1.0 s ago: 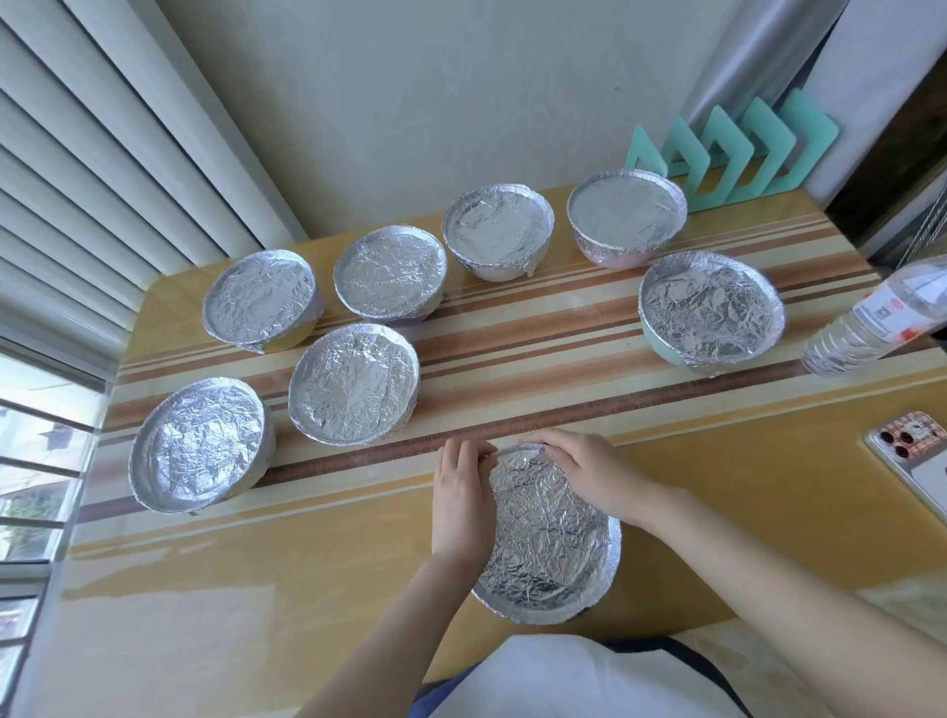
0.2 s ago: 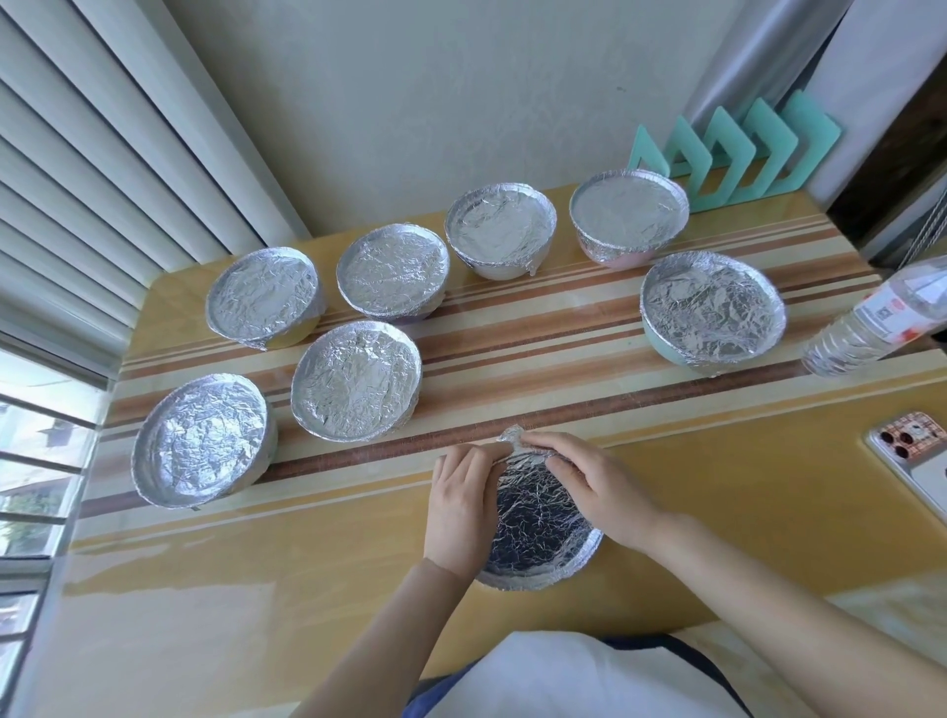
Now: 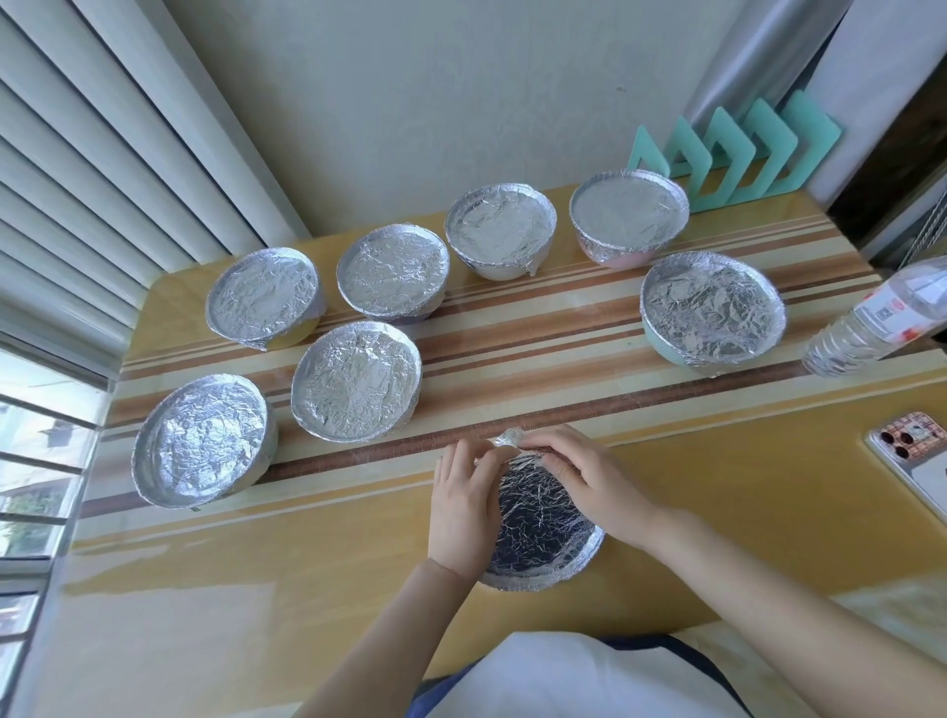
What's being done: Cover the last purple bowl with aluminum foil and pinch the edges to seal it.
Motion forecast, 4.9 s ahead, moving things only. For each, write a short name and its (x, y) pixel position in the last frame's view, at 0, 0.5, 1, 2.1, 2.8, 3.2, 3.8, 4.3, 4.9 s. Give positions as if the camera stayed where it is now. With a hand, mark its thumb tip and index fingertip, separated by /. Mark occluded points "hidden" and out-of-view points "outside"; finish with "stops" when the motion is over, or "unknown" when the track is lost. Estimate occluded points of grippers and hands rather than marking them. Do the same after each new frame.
foil-covered bowl: (530, 517) (530, 516) (535, 517) (537, 513) (532, 513) (527, 512) (519, 506) (514, 489) (526, 489)
left hand: (494, 459)/(511, 448) (492, 461)/(514, 444) (504, 455)/(507, 459) (505, 452)/(513, 449) (496, 458)/(502, 456) (482, 457)/(489, 444) (466, 454)/(468, 452) (438, 447)/(439, 455) (450, 459)/(450, 469)
right hand: (538, 456)/(514, 440) (541, 456)/(514, 432) (534, 451)/(506, 435) (531, 443)/(507, 429) (542, 452)/(524, 426) (536, 451)/(520, 421) (553, 450)/(533, 422) (564, 435)/(547, 409) (560, 412)/(543, 402)

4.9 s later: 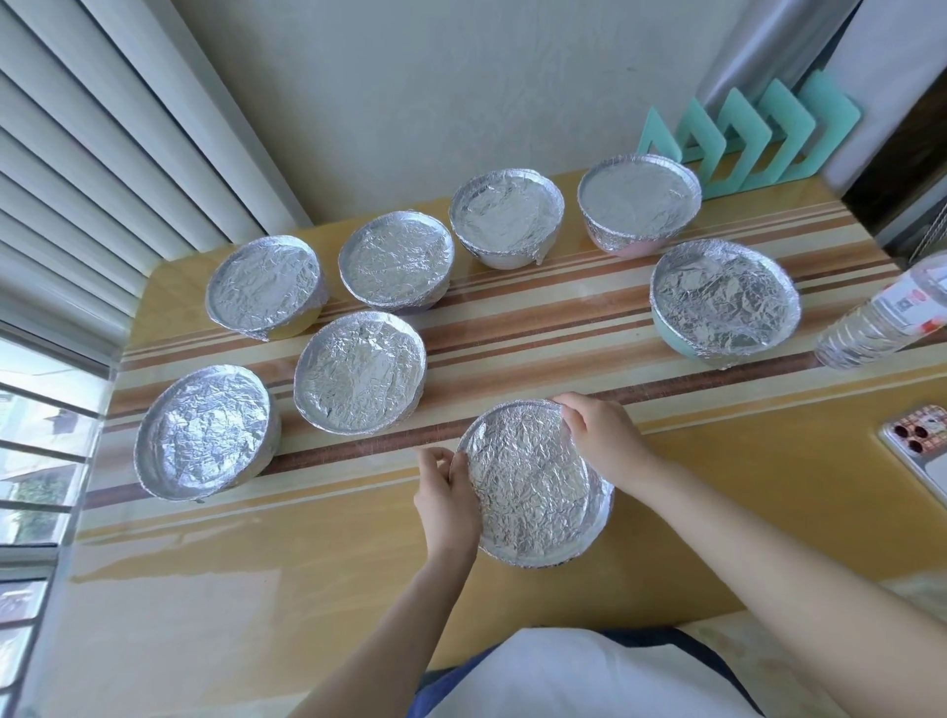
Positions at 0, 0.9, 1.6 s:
foil-covered bowl: (533, 483) (535, 483) (527, 349)
left hand: (456, 452)/(456, 462) (467, 436)/(481, 437) (455, 343)/(465, 346)
right hand: (568, 405)/(549, 395) (575, 414)/(571, 437) (595, 355)/(589, 332)

